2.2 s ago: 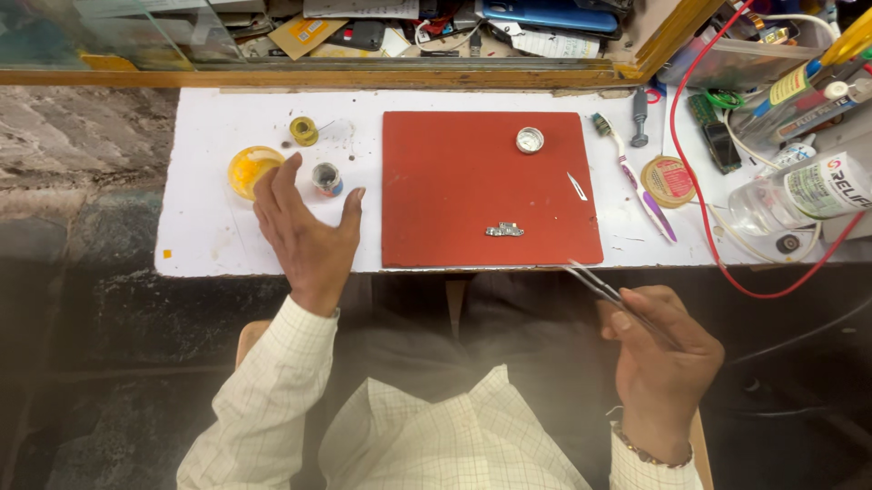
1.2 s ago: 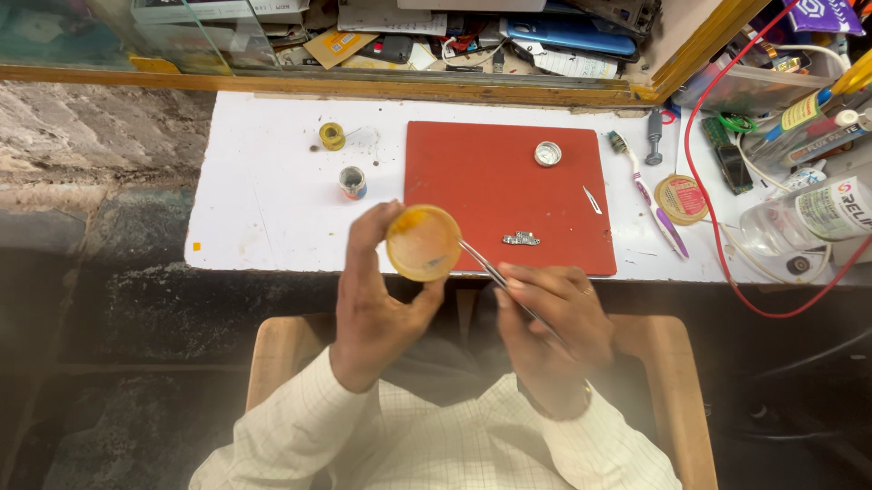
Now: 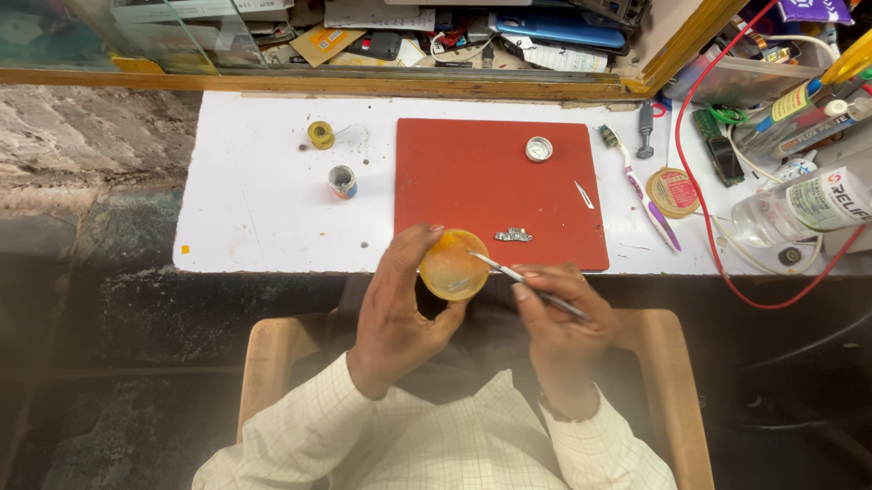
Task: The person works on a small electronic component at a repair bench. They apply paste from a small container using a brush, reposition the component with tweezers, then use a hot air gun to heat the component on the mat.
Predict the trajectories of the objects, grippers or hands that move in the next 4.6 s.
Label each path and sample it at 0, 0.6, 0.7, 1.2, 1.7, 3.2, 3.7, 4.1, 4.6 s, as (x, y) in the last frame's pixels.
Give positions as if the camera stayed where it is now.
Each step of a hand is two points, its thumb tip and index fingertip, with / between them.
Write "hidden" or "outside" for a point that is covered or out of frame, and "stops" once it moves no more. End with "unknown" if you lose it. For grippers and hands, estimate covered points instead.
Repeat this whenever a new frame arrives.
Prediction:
yellow flux paste container: (454, 265) (320, 207) (305, 206) stops
curved metal tweezers: (526, 282) (575, 277) (571, 277) (560, 275) (555, 275) stops
left hand: (462, 294)/(436, 228) (355, 225)/(291, 192) (340, 224)/(276, 192) (432, 257)/(417, 232) (502, 270)/(504, 241) stops
right hand: (521, 287)/(533, 274) (570, 282)/(581, 274) (564, 281)/(575, 274) (551, 277)/(562, 270) (547, 276)/(556, 270) (549, 274)/(557, 268) (547, 278)/(556, 275) stops

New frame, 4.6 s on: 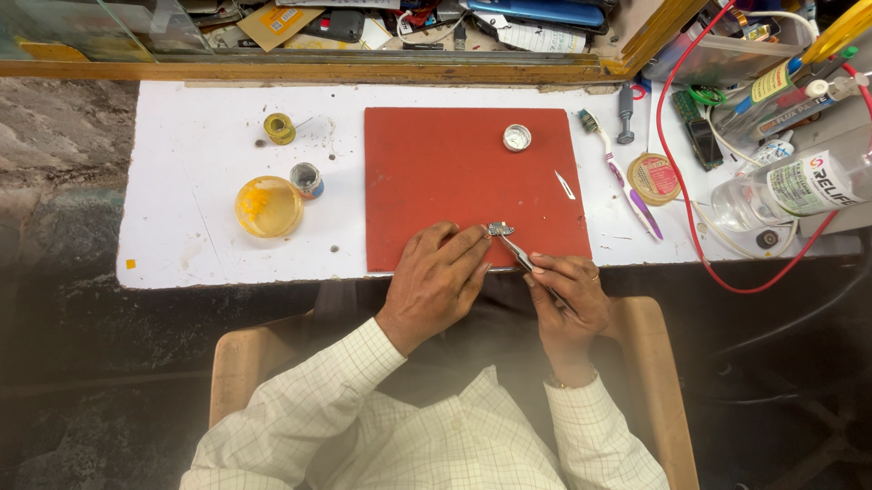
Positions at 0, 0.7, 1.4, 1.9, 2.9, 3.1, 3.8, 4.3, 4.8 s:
curved metal tweezers: (535, 271) (583, 268) (553, 267) (549, 268) (564, 268) (565, 266) (341, 228) (378, 224) (406, 231)
left hand: (484, 265)/(485, 237) (484, 267)/(487, 236) (484, 266)/(487, 235) (485, 267)/(488, 234) (484, 267)/(487, 236) (485, 266)/(487, 236) (315, 227)/(219, 181) (315, 225)/(228, 189) (301, 220)/(210, 183)
right hand: (526, 273)/(536, 272) (579, 273)/(594, 262) (545, 270)/(557, 262) (540, 269)/(550, 261) (561, 270)/(571, 258) (566, 272)/(573, 262) (341, 238)/(345, 222) (370, 231)/(373, 216) (407, 236)/(409, 221)

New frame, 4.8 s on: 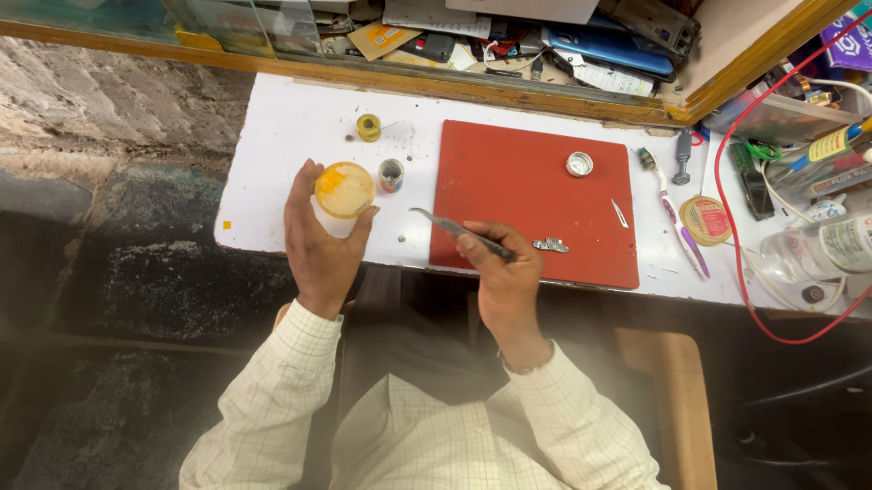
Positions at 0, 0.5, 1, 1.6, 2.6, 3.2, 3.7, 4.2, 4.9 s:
curved metal tweezers: (466, 234) (535, 242) (702, 297) (842, 332) hidden hidden (684, 295) (793, 300) outside
black hot air gun: hidden hidden hidden hidden hidden outside (528, 233) (449, 220) (431, 154)
left hand: (373, 211)/(309, 166) (357, 204)/(301, 158) (356, 207)/(300, 162) (347, 210)/(294, 170) (327, 219)/(300, 187) (538, 333)/(552, 330) (552, 352)/(556, 400) (430, 326)/(399, 257) (391, 177)/(379, 169)
right hand: (467, 239)/(470, 226) (557, 262)/(554, 246) (687, 303)/(712, 296) (825, 335)/(827, 316) unknown

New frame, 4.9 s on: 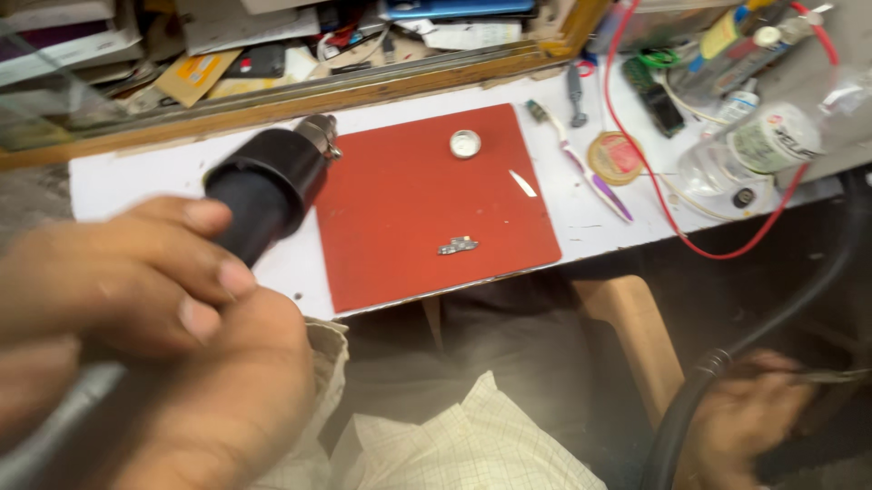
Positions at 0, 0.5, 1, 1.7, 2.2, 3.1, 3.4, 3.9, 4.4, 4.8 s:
curved metal tweezers: (817, 376) (734, 279) (617, 145) (569, 199) (555, 205) (568, 191) (600, 184) (590, 205) (567, 195) (564, 197)
black hot air gun: (232, 231) (360, 254) (393, 309) (391, 299) (383, 299) (386, 298) (384, 299) (387, 298) (391, 295) (388, 288)
purple and white toothbrush: (579, 163) (579, 163) (579, 163) (579, 163) (579, 163) (579, 163) (579, 163) (579, 163) (575, 146) (573, 147)
left hand: (182, 285)/(162, 281) (294, 312)/(268, 300) (349, 405)/(336, 372) (296, 405)/(339, 355) (270, 425)/(324, 363) (264, 459)/(341, 355) (262, 459)/(341, 354) (266, 461)/(349, 350) (268, 456)/(351, 345) (260, 427)/(341, 342)
right hand: (793, 389)/(775, 373) (552, 377)/(543, 351) (618, 155)/(615, 130) (572, 200)/(574, 183) (566, 207)/(568, 191) (577, 194)/(578, 177) (602, 194)/(612, 178) (594, 217)/(603, 205) (577, 197)/(581, 177) (574, 199)/(579, 182)

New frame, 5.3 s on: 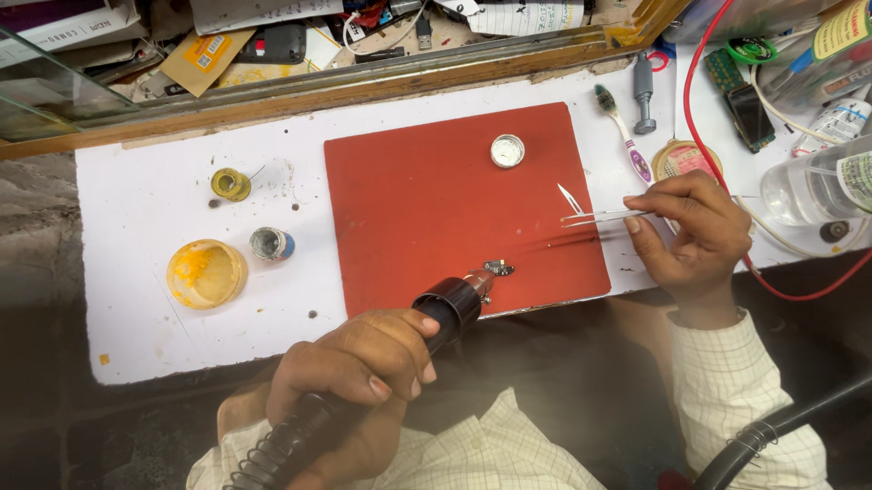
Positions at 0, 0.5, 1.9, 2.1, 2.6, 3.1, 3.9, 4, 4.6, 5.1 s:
curved metal tweezers: (609, 215) (603, 225) (600, 222) (600, 221) (597, 220) (596, 219) (594, 219) (594, 219) (600, 222) (585, 226)

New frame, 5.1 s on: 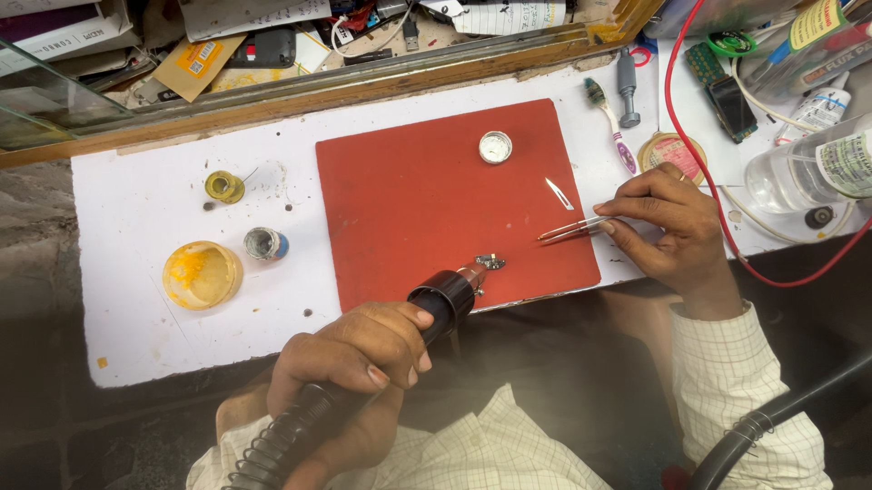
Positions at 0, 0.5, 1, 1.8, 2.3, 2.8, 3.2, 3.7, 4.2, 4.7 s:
curved metal tweezers: (582, 226) (580, 225) (580, 223) (579, 225) (580, 225) (565, 229) (534, 257) stops
purple and white toothbrush: (621, 144) (623, 142) (623, 142) (623, 142) (623, 142) (627, 143) (630, 160) stops
left hand: outside/(364, 376) outside/(362, 379) outside/(364, 378) outside/(363, 380) outside/(363, 379) outside/(361, 383) (312, 485)/(365, 410) (338, 472)/(363, 427) (353, 469)/(370, 433) (341, 472)/(370, 430)
right hand: (601, 224)/(603, 206) (598, 224)/(599, 206) (596, 223)/(598, 204) (597, 223)/(597, 205) (598, 223)/(599, 207) (589, 227)/(587, 212) (559, 252)/(560, 238) (560, 260)/(561, 246) stops

